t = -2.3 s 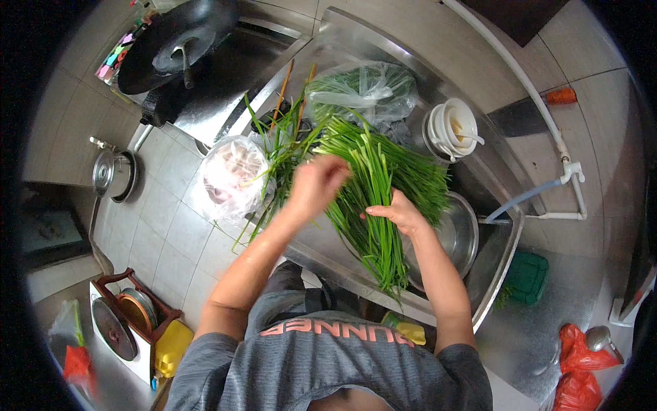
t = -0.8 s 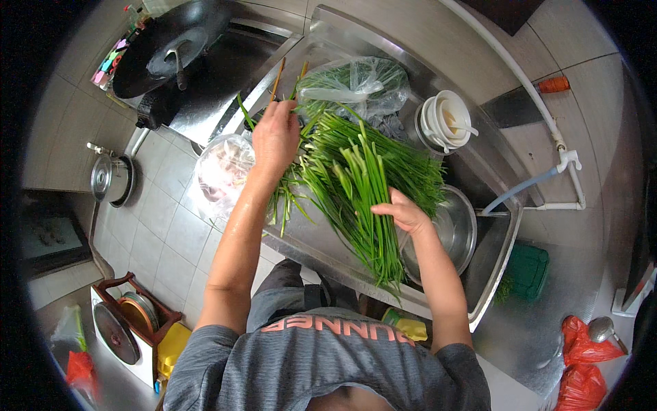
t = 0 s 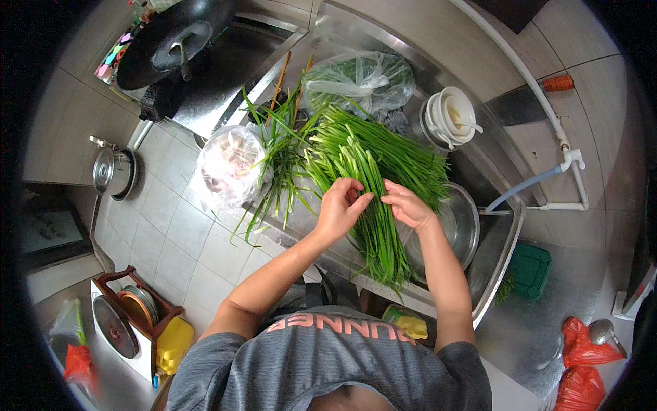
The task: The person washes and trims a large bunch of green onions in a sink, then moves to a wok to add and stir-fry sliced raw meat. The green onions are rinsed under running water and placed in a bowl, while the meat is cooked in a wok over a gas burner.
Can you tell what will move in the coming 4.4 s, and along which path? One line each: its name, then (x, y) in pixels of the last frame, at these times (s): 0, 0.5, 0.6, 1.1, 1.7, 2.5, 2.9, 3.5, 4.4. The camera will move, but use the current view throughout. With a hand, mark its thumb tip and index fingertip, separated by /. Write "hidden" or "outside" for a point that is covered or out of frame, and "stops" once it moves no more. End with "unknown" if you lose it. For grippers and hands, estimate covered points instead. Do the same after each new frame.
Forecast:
bunch of green onions: (374, 206) (374, 203) (375, 202) (380, 201) (379, 201) (379, 201) (385, 212) (403, 214) (400, 207)
left hand: (368, 198)/(360, 190) (364, 188)/(358, 190) (364, 188)/(361, 190) (365, 187)/(366, 190) (360, 171)/(358, 175) (352, 171)/(353, 177) (319, 215)/(320, 209) (389, 218)/(390, 214) (384, 214)/(380, 205)
right hand: (382, 200)/(370, 180) (367, 210)/(369, 175) (370, 204)/(372, 173) (389, 185)/(380, 173) (374, 203)/(374, 176) (376, 197)/(376, 170) (382, 215)/(380, 190) (406, 218)/(408, 200) (391, 234)/(387, 206)

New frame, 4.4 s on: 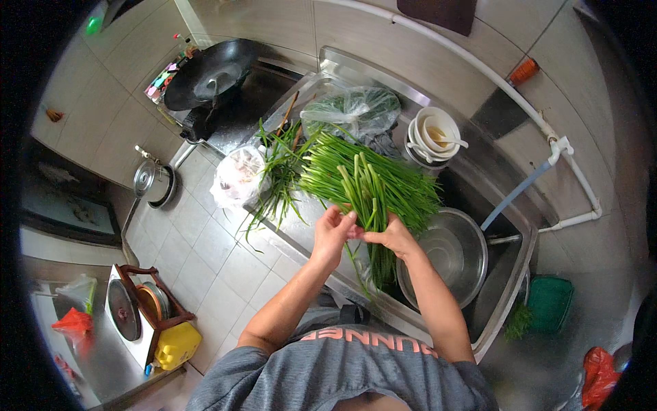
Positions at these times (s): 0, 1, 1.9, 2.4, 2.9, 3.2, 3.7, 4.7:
bunch of green onions: (374, 214) (417, 197) (434, 247) (467, 272) (464, 263) (457, 250) (456, 239) (458, 242)
left hand: (353, 216)/(353, 210) (372, 236)/(372, 201) (389, 245)/(401, 227) (464, 257)/(470, 257) (457, 259)/(452, 240) (446, 255)/(437, 233) (448, 264)/(446, 261) (447, 279)/(449, 277)
right hand: (362, 237)/(364, 214) (364, 265)/(385, 227) (427, 248)/(427, 229) (489, 273)/(484, 250) (473, 260)/(460, 256) (473, 249)/(460, 246) (469, 242)/(456, 235) (472, 245)/(456, 237)

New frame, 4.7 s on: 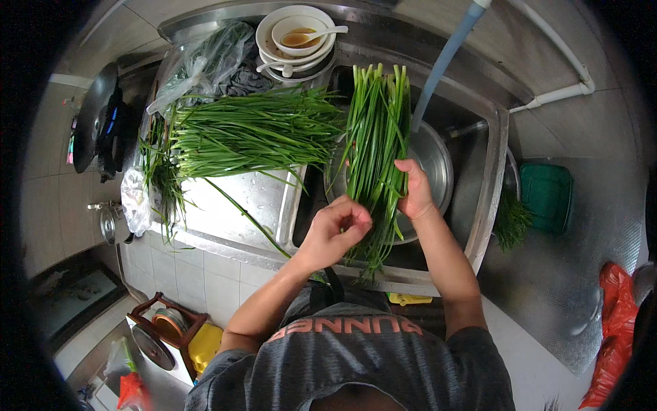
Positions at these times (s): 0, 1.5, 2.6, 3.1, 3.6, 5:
bunch of green onions: (377, 162) (387, 169) (381, 172) (372, 155) (408, 188) (376, 195)
left hand: (365, 225)/(365, 222) (220, 218)/(225, 219) (360, 226)/(363, 228) (384, 216)/(383, 216) (183, 207)/(175, 205) (358, 171)/(354, 164)
right hand: (397, 160)/(372, 155) (397, 171)/(372, 161) (396, 170)/(370, 170) (381, 179)/(367, 166) (410, 204)/(399, 185) (395, 181)/(397, 186)

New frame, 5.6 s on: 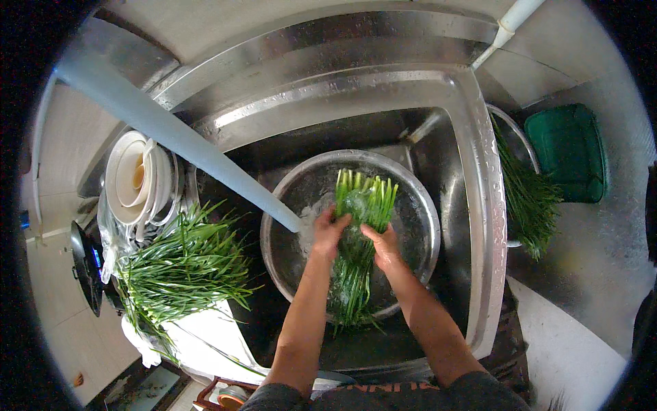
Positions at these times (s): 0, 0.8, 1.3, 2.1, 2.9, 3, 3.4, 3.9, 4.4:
left hand: (347, 215)/(332, 207) (354, 204)/(350, 203) (349, 205)/(344, 205) (345, 209)/(343, 208) (310, 197)/(311, 203) (323, 201)/(321, 201) (342, 208)/(340, 194) (285, 169)/(280, 168) (329, 210)/(313, 206)
right hand: (363, 226)/(370, 215) (355, 234)/(360, 220) (358, 236)/(363, 220) (352, 233)/(361, 213) (364, 229)/(371, 207) (363, 230)/(369, 209) (357, 234)/(358, 220) (364, 227)/(366, 218) (366, 216)/(380, 204)

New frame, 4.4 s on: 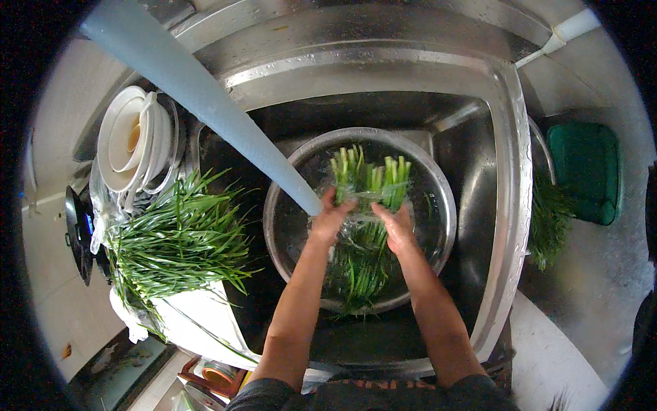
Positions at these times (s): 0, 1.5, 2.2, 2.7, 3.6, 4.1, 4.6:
bunch of green onions: (364, 224) (370, 228) (375, 230) (370, 229) (373, 232) stops
left hand: (340, 191)/(323, 184) (358, 194)/(331, 168) (365, 182)/(365, 173) (346, 170)/(348, 173) (368, 194)/(368, 194) (342, 175)/(339, 173) (357, 189)/(355, 189)
right hand: (379, 201)/(394, 190) (378, 208)/(386, 192) (366, 216)/(376, 196) (370, 212)/(377, 193) (376, 211)/(381, 194) (376, 211)/(386, 194) (370, 214)/(374, 199)

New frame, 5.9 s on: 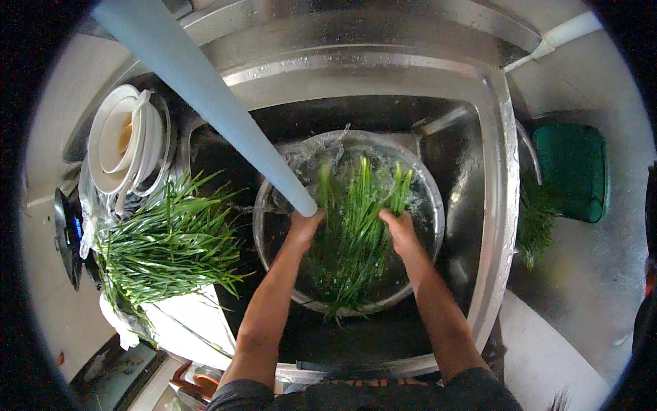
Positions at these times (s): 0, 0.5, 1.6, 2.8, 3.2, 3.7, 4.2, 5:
bunch of green onions: (355, 231) (348, 230) (367, 230) (372, 233) (359, 227) stops
left hand: (323, 208)/(307, 196) (331, 205)/(317, 197) (343, 198)/(337, 197) (340, 194)/(341, 184) (340, 207)/(343, 203) (342, 191)/(342, 182) (355, 187)/(346, 189) (289, 155)/(282, 149)
right hand: (383, 206)/(392, 209) (354, 219)/(367, 210) (362, 221)/(368, 209) (369, 217)/(378, 203) (381, 212)/(405, 195) (365, 232)/(360, 244) (360, 217)/(367, 208) (360, 204)/(364, 196)

